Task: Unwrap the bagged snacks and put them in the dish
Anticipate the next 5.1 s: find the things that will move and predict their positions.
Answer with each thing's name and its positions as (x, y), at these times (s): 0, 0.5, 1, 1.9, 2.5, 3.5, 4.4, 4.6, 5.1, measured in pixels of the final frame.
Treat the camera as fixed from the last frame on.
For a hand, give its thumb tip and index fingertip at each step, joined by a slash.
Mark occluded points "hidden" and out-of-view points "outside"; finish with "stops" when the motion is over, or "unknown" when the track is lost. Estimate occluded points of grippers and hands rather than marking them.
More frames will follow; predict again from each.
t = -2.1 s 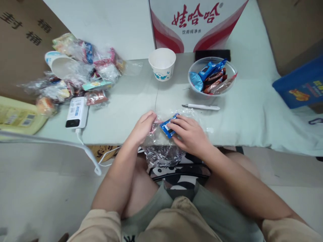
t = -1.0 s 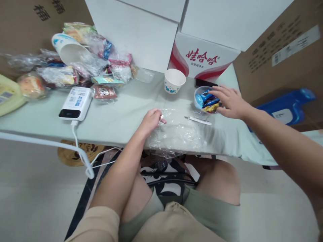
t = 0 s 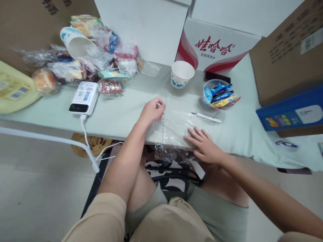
clear plastic wrap: (175, 133) (187, 123) (193, 125) (187, 124) (182, 126) (180, 146) (187, 119) (188, 121) (184, 133)
left hand: (163, 106)/(163, 106) (174, 146)/(181, 138) (166, 132)/(172, 126) (164, 108)/(160, 105) (155, 105)/(154, 101) (176, 116)/(177, 112) (188, 118)/(184, 116) (187, 121)/(184, 118) (177, 116)/(178, 121)
right hand: (195, 149)/(183, 138) (201, 140)/(199, 131) (219, 137)/(218, 137) (215, 120)/(214, 123) (208, 125)/(208, 124) (188, 136)/(189, 121) (194, 123)/(192, 120) (195, 122)/(193, 123) (199, 127)/(194, 124)

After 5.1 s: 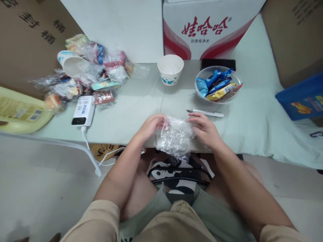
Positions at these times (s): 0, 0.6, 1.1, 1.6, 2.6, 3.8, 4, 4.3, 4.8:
clear plastic wrap: (175, 136) (174, 127) (179, 125) (179, 129) (183, 123) hidden hidden hidden hidden
red-brown snack packet: (104, 97) (104, 97) (104, 97) (104, 97) (104, 97) (104, 97) (103, 101) (98, 106) (180, 108)
clear plastic wrap: (104, 99) (104, 99) (104, 99) (104, 99) (104, 99) (104, 99) (102, 103) (95, 109) (179, 106)
left hand: (165, 119)/(167, 123) (169, 123)/(163, 111) (176, 126)/(172, 121) (171, 123)/(172, 119) (182, 124)/(181, 125) (162, 114)/(166, 116) (170, 119)/(175, 111) (167, 125)/(174, 121) (164, 110)/(173, 108)
right hand: (192, 127)/(186, 125) (192, 125)/(192, 111) (192, 121)/(191, 115) (188, 126)/(187, 122) (184, 126)/(189, 121) (136, 72)/(132, 72) (110, 109)/(100, 109) (90, 109)/(87, 107) (179, 114)/(189, 105)

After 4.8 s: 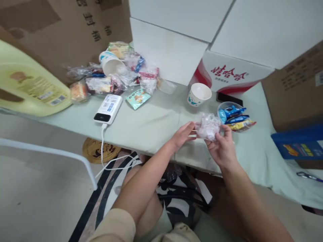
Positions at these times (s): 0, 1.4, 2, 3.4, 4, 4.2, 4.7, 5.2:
red-brown snack packet: (208, 128) (190, 122) (198, 136) (196, 133) (195, 135) (195, 135) (205, 142) (225, 132)
clear plastic wrap: (208, 126) (192, 122) (199, 135) (195, 133) (194, 140) (193, 145) (193, 151) (191, 143)
white utility knife: hidden (205, 135) (211, 135) (220, 135) stops
left hand: (197, 126)/(200, 126) (195, 124)/(189, 115) (204, 144)/(201, 131) (186, 130)/(185, 128) (186, 135)/(183, 124) (190, 137)/(188, 134) (201, 131)/(194, 131) (186, 124)/(183, 126)
right hand: (213, 134)/(220, 128) (211, 141)/(204, 139) (214, 139)/(212, 136) (210, 141)/(211, 132) (208, 148)/(207, 139) (208, 145)/(207, 136) (206, 151)/(205, 140) unknown

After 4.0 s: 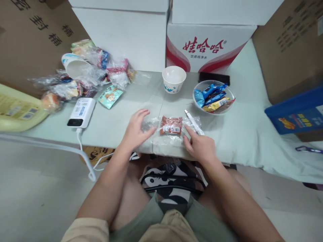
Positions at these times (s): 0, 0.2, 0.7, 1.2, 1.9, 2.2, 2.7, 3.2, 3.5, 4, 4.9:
red-brown snack packet: (172, 126) (171, 126) (179, 132) (200, 117) (234, 94) stops
clear plastic wrap: (171, 131) (170, 137) (165, 144) (162, 136) (166, 137) (163, 135) (161, 128) (165, 124) (166, 121) (168, 121) (171, 128)
left hand: (155, 128)/(152, 117) (162, 129)/(161, 126) (166, 122)/(162, 122) (150, 117)/(149, 119) (154, 116)/(151, 119) (149, 113)/(146, 115) (140, 116)/(137, 108) (157, 149)/(163, 145) (149, 137)/(152, 130) (142, 121)/(141, 119) (145, 117)/(145, 122)
right hand: (185, 137)/(185, 128) (183, 135)/(182, 125) (179, 142)/(176, 130) unknown

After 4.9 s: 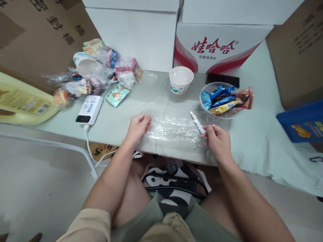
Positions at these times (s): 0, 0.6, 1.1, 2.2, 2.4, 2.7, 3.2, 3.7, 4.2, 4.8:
clear plastic wrap: (176, 129) (172, 127) (171, 139) (175, 125) (177, 130) (177, 133) (182, 134) (176, 139) (175, 135) (174, 128)
left hand: (150, 117)/(151, 122) (149, 117)/(148, 120) (154, 122)/(155, 113) (169, 123)/(171, 120) (169, 126)/(172, 120) (171, 128)/(173, 119) (168, 129)/(170, 127) (168, 125)/(168, 131) (169, 134)/(164, 115) (168, 124)/(166, 121)
right hand: (206, 125)/(203, 129) (198, 133)/(203, 119) (197, 158)/(187, 142) (182, 128)/(183, 125) (181, 129)/(179, 122) (181, 133)/(179, 120) unknown

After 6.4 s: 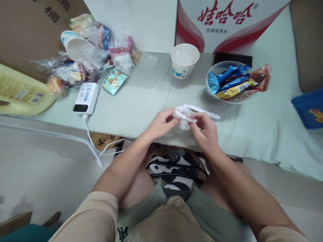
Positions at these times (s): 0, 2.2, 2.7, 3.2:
mint green snack packet: (114, 81) (114, 81) (113, 84) (150, 86)
left hand: (184, 118)/(184, 116) (155, 112)/(157, 113) unknown
right hand: (189, 121)/(190, 119) (172, 58)/(181, 60) (119, 100)/(112, 97) (140, 84)/(141, 66)

